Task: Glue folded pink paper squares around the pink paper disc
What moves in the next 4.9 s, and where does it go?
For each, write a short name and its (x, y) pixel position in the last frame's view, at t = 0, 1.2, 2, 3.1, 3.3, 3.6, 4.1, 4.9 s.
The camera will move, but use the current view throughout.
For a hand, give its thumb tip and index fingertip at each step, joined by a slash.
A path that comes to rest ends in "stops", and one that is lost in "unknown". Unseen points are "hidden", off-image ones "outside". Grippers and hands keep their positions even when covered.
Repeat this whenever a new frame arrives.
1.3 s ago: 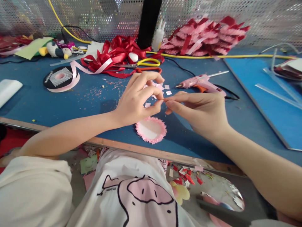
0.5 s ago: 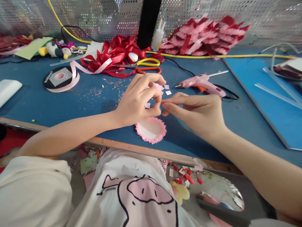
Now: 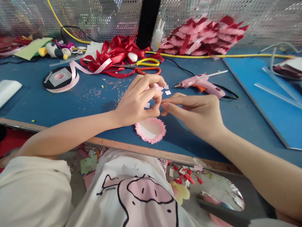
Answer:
left hand: (155, 101)/(155, 104) (161, 101)/(146, 99) (141, 77)/(136, 83) (140, 74)/(134, 82) (131, 80)/(132, 82) (135, 83)/(133, 83) (141, 86)/(140, 87) (163, 109)/(153, 102)
right hand: (163, 105)/(158, 105) (172, 94)/(170, 99) (175, 89)/(173, 93) (177, 87)/(172, 94) (177, 88)/(173, 95) (178, 89)/(170, 96) (195, 97)/(173, 110) (169, 107)/(168, 117)

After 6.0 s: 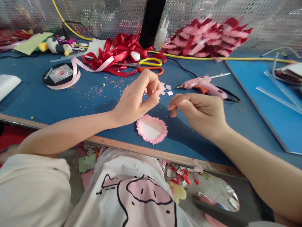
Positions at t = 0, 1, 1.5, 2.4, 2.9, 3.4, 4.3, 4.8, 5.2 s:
left hand: (154, 93)/(151, 95) (156, 93)/(150, 84) (149, 87)/(147, 82) (165, 101)/(156, 87) (172, 104)/(155, 92) (175, 105)/(155, 95) (172, 105)/(154, 94) (176, 104)/(152, 94) (178, 106)/(154, 96)
right hand: (176, 99)/(167, 111) (170, 98)/(174, 88) (176, 94)/(173, 89) (173, 97)/(166, 102) (172, 100)/(168, 105) (176, 99)/(174, 106) (176, 99)/(173, 106) (174, 100)/(175, 104) (174, 101)/(176, 106)

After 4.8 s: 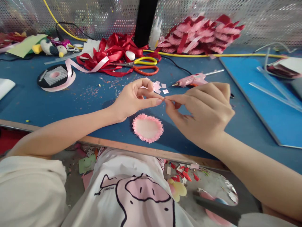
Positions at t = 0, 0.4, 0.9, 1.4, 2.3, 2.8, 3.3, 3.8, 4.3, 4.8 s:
left hand: (169, 102)/(147, 94) (170, 104)/(148, 95) (169, 103)/(150, 94) (170, 100)/(149, 93) (170, 103)/(150, 95) (169, 102)/(148, 94) (171, 104)/(148, 96) (169, 103)/(151, 94) (172, 102)/(148, 93) (173, 107)/(147, 97)

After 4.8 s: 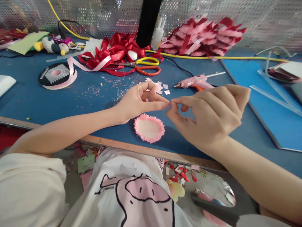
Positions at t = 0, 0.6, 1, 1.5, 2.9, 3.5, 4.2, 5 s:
left hand: (176, 107)/(149, 97) (175, 106)/(147, 96) (170, 111)/(153, 100) (178, 102)/(169, 104) (178, 108)/(173, 103) (174, 107)/(172, 103) (167, 103)/(169, 102) (166, 100)/(168, 84)
right hand: (174, 102)/(174, 106) (167, 103)/(169, 106) (170, 99)/(173, 105) (174, 101)/(172, 102) (176, 101)/(175, 105) (176, 103)/(174, 107) (171, 103)/(173, 108) (177, 100)/(167, 102)

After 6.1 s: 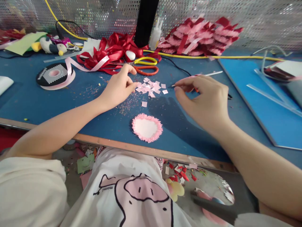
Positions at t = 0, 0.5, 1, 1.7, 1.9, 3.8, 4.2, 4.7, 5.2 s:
pink hot glue gun: (196, 76) (196, 76) (199, 76) (169, 82) (168, 83) (194, 78) (191, 79) stops
small pink paper square: (144, 104) (144, 104) (144, 104) (144, 104) (144, 104) (144, 103) (145, 104) (154, 102) (156, 98)
left hand: (133, 86)/(137, 77) (135, 91)/(145, 89) (141, 102)/(149, 94) (139, 100)/(141, 100) (139, 100)/(141, 101) (140, 102)/(144, 103) (141, 102)/(142, 104) (148, 101)/(149, 103) (155, 100)/(152, 100)

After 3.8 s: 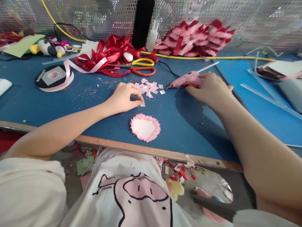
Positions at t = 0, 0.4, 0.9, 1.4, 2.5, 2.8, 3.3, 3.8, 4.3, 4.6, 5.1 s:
small pink paper square: (143, 104) (143, 104) (152, 102) (153, 99) (160, 97) (161, 97) (162, 99) (160, 99) (154, 104) (152, 107) (154, 109)
left hand: (138, 103)/(142, 104) (139, 102)/(140, 104) (146, 102)/(147, 103) (152, 100)/(149, 101) (164, 103)/(159, 100) (166, 103)/(160, 99) (168, 102)/(160, 101) (159, 99)/(157, 101) (151, 103)/(152, 105) (150, 106)/(150, 108) (154, 111)/(151, 111)
right hand: (184, 86)/(194, 77) (172, 86)/(170, 84) (154, 101)/(154, 105) (159, 97)/(156, 100) (161, 99)/(161, 99) (160, 100)/(161, 101) (160, 101)/(162, 101) (159, 101)/(160, 101) (155, 103)/(157, 103) (153, 105)/(154, 105) (156, 106)/(155, 106)

